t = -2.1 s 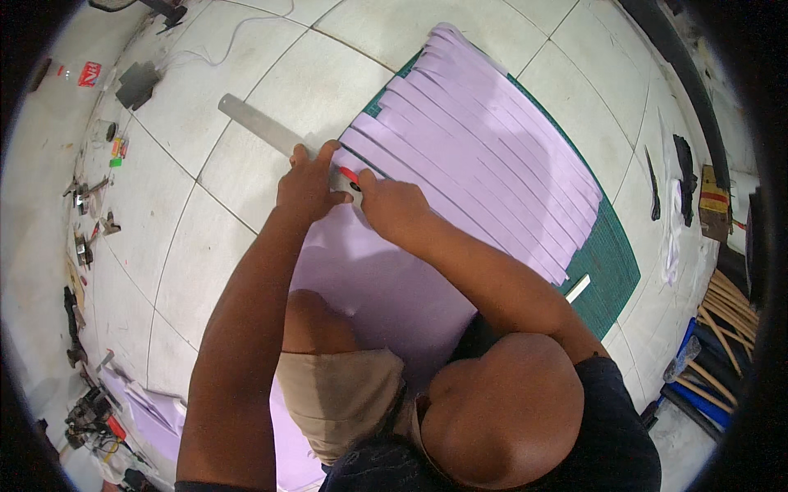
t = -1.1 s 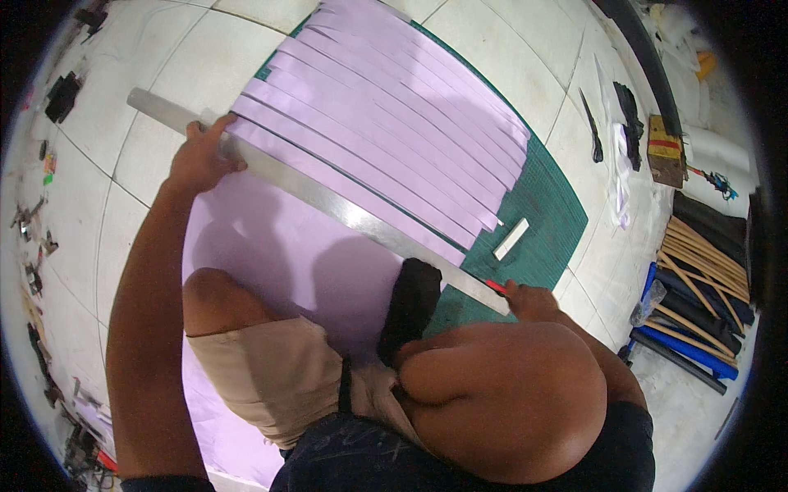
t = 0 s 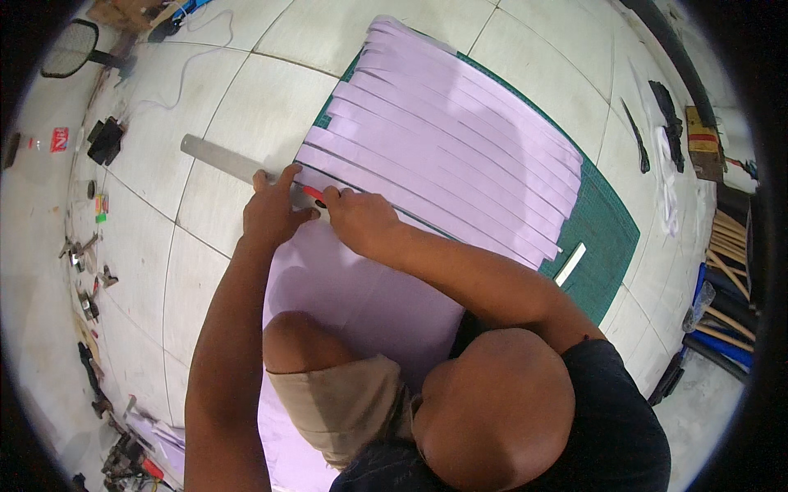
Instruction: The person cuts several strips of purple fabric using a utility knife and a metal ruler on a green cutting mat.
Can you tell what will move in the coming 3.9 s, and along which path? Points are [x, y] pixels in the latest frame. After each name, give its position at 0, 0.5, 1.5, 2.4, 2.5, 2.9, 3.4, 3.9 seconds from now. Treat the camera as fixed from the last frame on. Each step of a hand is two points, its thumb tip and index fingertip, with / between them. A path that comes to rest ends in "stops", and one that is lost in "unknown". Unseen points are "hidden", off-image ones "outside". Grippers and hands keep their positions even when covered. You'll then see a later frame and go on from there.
red utility knife: [316, 196] [386, 222] [448, 243] [319, 192] [317, 192] [374, 219] [535, 308] [522, 254]
long metal ruler: [320, 208] [365, 224] [368, 232] [320, 207] [319, 206] [361, 224] [400, 246] [390, 244]
left hand: [310, 216]/[295, 167] [310, 212]/[295, 161] [285, 195]/[274, 171] [278, 201]/[298, 170] [278, 202]/[298, 170] [275, 198]/[296, 167] [288, 191]/[291, 167] [297, 178]/[281, 174]
right hand: [338, 213]/[339, 203] [408, 241]/[408, 230] [453, 265]/[461, 253] [342, 207]/[342, 199] [342, 208]/[341, 200] [397, 235]/[394, 225] [551, 321]/[549, 310] [531, 277]/[537, 267]

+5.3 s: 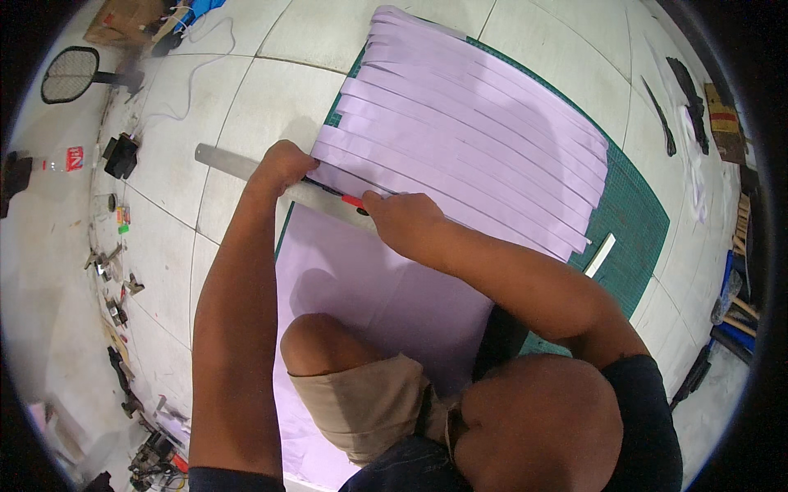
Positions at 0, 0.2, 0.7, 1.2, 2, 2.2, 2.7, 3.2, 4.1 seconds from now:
red utility knife: [356, 203] [389, 212] [509, 258] [411, 233] [405, 225] [461, 248] [556, 298] [582, 275] [562, 262]
long metal ruler: [356, 218] [380, 222] [422, 241] [403, 238] [394, 230] [424, 242] [430, 244] [452, 255] [448, 252]
purple fabric strip: [363, 191] [395, 200] [438, 226] [434, 221] [424, 215] [435, 222] [441, 227] [438, 226] [458, 230]
left hand: [317, 165]/[303, 167] [316, 164]/[304, 169] [308, 155]/[296, 165] [311, 169]/[300, 166] [312, 164]/[302, 164] [313, 163]/[302, 160] [302, 163]/[293, 160] [298, 163]/[288, 157] [305, 165]/[292, 154]
right hand: [386, 218]/[381, 209] [415, 230]/[410, 217] [515, 279]/[521, 266] [436, 253]/[435, 240] [432, 245]/[428, 236] [480, 265]/[472, 252] [572, 315]/[569, 304] [563, 294]/[578, 287] [542, 274]/[556, 272]

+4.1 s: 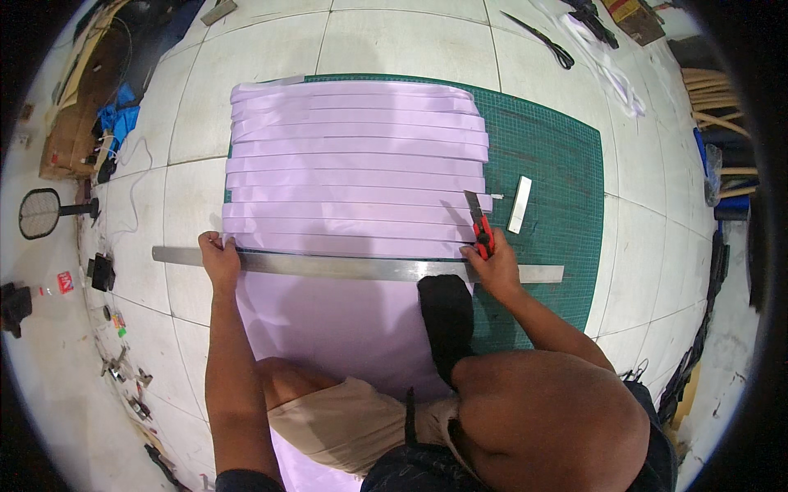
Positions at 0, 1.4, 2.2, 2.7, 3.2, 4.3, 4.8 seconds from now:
red utility knife: [481, 230] [501, 264] [500, 256] [505, 255] [502, 257] [500, 264] [538, 168]
long metal ruler: [363, 268] [340, 276] [337, 265] [342, 264] [350, 269] [360, 278] [366, 282]
left hand: [230, 240]/[217, 234] [227, 260]/[206, 274] [289, 280]/[244, 253] [294, 277]/[250, 253] [296, 278]/[247, 257] [290, 286]/[236, 265] [291, 288]/[238, 268]
right hand: [464, 251]/[482, 242] [494, 296]/[510, 269] [496, 286]/[509, 262] [497, 286]/[513, 265] [494, 291]/[514, 267] [493, 293]/[508, 267] [530, 184]/[541, 168]

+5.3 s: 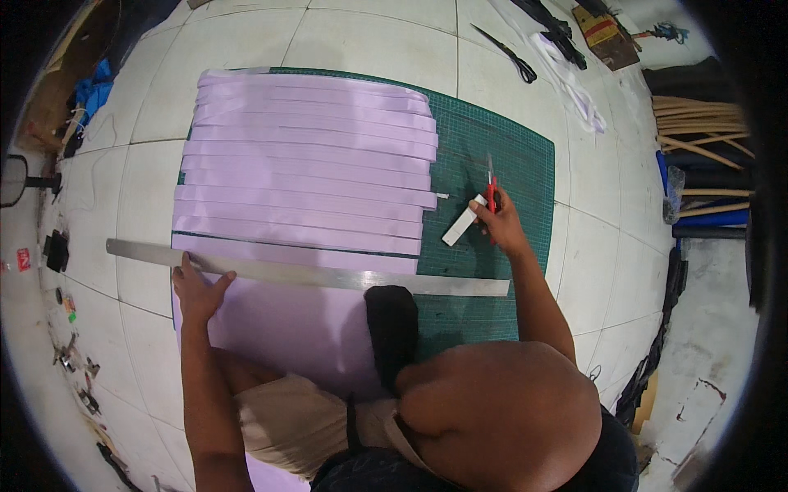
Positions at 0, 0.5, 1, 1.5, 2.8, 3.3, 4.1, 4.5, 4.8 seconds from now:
red utility knife: [491, 192] [434, 212] [432, 213] [432, 212] [223, 161] [204, 178] [208, 175] [286, 132] [402, 126]
long metal ruler: [310, 276] [309, 276] [311, 275] [311, 274] [237, 264] [221, 262] [224, 260] [236, 247] [251, 254]
small white measuring gauge: [463, 221] [419, 246] [418, 247] [418, 246] [198, 214] [189, 223] [195, 223] [247, 162] [361, 146]
left hand: [231, 278]/[183, 254] [230, 277]/[183, 252] [231, 276]/[184, 253] [231, 276]/[184, 252] [226, 273]/[180, 257] [230, 272]/[182, 256] [234, 266]/[187, 254] [238, 253]/[188, 238] [238, 256]/[191, 240]
right hand: [471, 206]/[481, 197] [422, 231]/[428, 215] [418, 230]/[426, 212] [419, 231]/[427, 216] [212, 189]/[224, 177] [199, 201]/[211, 187] [205, 196]/[212, 180] [269, 127]/[282, 121] [386, 124]/[396, 119]

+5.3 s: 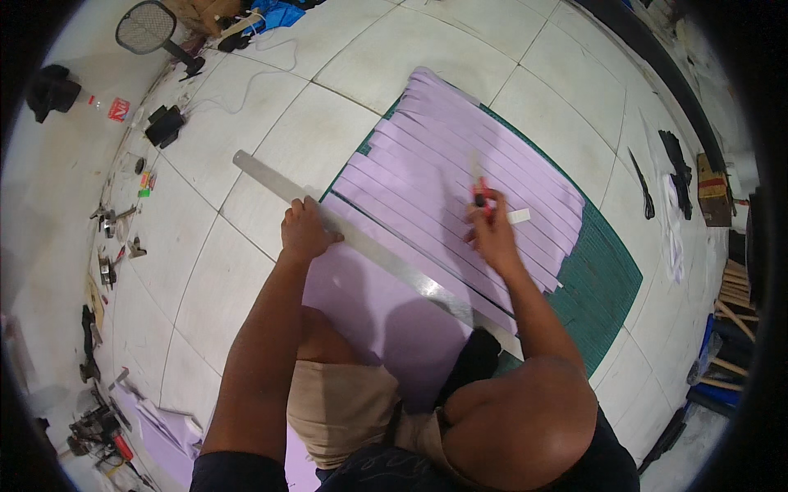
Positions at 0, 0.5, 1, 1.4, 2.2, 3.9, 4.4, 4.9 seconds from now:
red utility knife: [481, 197] [348, 222] [341, 218] [411, 265] [538, 356] [358, 217] [343, 221] [354, 227]
long metal ruler: [393, 263] [344, 235] [340, 231] [388, 263] [406, 278] [359, 241] [343, 234] [357, 244]
left hand: [339, 238]/[309, 201] [338, 242]/[305, 196] [337, 242]/[328, 196] [336, 238]/[328, 193] [325, 239]/[319, 193] [342, 242]/[311, 188] [339, 243]/[317, 192] [338, 241]/[329, 197]
right hand: [476, 210]/[481, 198] [362, 238]/[365, 229] [358, 235]/[359, 228] [424, 280]/[425, 272] [544, 367]/[545, 357] [371, 238]/[377, 230] [356, 238]/[361, 230] [368, 245]/[369, 237]

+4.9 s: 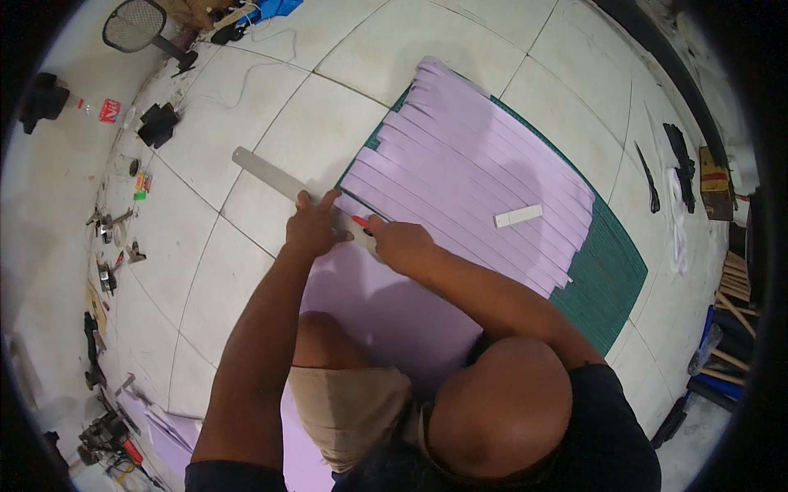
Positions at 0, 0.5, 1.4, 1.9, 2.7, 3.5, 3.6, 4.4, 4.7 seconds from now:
red utility knife: [363, 224] [486, 304] [539, 300] [352, 216] [409, 252] [565, 349] [572, 334] [348, 219] [347, 216]
long metal ruler: [366, 241] [411, 265] [411, 267] [353, 232] [396, 258] [417, 272] [418, 272] [349, 233] [348, 232]
left hand: [346, 239]/[334, 193] [340, 235]/[332, 188] [343, 235]/[323, 183] [347, 239]/[319, 184] [342, 235]/[333, 190] [336, 231]/[329, 188] [340, 234]/[329, 186] [344, 239]/[317, 184] [342, 239]/[333, 191]
right hand: [379, 243]/[379, 234] [503, 319]/[501, 311] [545, 319]/[551, 307] [367, 236]/[371, 227] [425, 267]/[426, 260] [575, 360]/[578, 350] [577, 348]/[581, 338] [365, 234]/[368, 227] [367, 232]/[368, 224]

